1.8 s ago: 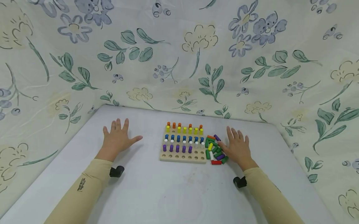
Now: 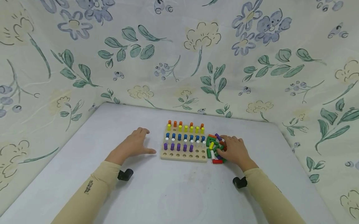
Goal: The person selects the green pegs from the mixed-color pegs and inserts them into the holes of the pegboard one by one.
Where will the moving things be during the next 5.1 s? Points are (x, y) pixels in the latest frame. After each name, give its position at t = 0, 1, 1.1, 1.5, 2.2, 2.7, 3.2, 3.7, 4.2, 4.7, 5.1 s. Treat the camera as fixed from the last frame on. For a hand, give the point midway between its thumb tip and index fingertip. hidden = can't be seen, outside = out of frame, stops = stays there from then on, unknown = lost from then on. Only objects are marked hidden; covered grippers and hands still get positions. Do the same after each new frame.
green peg: hidden hidden hidden hidden hidden hidden (219, 143) (219, 143) (219, 143) (216, 143) (210, 145)
left hand: (144, 141) (151, 144) (151, 144) (154, 146) (155, 147) unknown
right hand: (209, 143) (208, 142) (208, 141) (209, 141) (212, 138) (212, 139) (210, 142) (210, 144) (209, 142) (205, 144) (201, 146)

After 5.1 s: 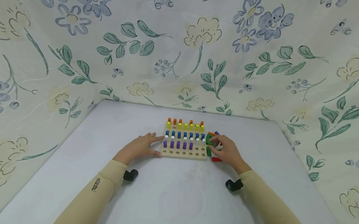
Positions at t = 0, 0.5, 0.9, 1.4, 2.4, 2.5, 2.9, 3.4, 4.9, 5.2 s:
green peg: (210, 143) (206, 145) (202, 146) (196, 146) (186, 148) (185, 148) (180, 147) (175, 147) (165, 149) (164, 149)
right hand: (200, 144) (195, 146) (191, 146) (184, 147) (175, 148) (174, 148) (170, 148) (165, 147) (155, 148) (157, 148)

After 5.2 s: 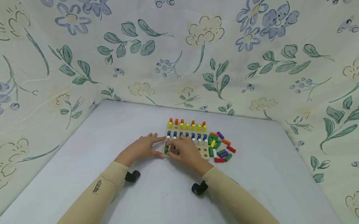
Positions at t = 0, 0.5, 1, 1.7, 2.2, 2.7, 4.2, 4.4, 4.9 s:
right hand: (158, 149) (163, 150) (169, 150) (179, 151) (184, 150) (189, 149) (200, 148) stops

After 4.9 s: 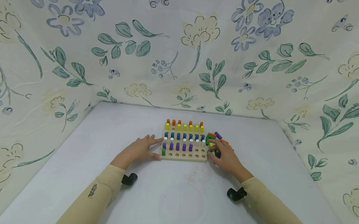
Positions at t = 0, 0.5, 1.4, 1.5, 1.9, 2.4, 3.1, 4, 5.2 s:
green peg: (210, 152) (210, 153) (211, 151) (211, 150) (210, 148) (208, 149) (198, 150) (191, 150) (182, 150)
right hand: (199, 146) (201, 145) (200, 150) (201, 150) (200, 149) (196, 149) (186, 150) (180, 150) (171, 150)

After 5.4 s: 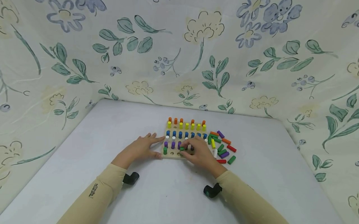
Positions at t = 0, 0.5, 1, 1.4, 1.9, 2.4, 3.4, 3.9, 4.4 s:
green peg: (182, 149) (178, 149) (175, 149) (173, 151) stops
right hand: (172, 149) (168, 148) (165, 149) (163, 149) (163, 149) (164, 149) (170, 150) (175, 150) (179, 149)

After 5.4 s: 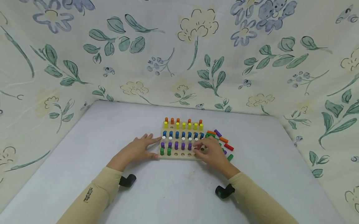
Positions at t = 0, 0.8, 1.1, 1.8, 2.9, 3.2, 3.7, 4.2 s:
right hand: (184, 148) (192, 147) (193, 146) (197, 143) (197, 137) stops

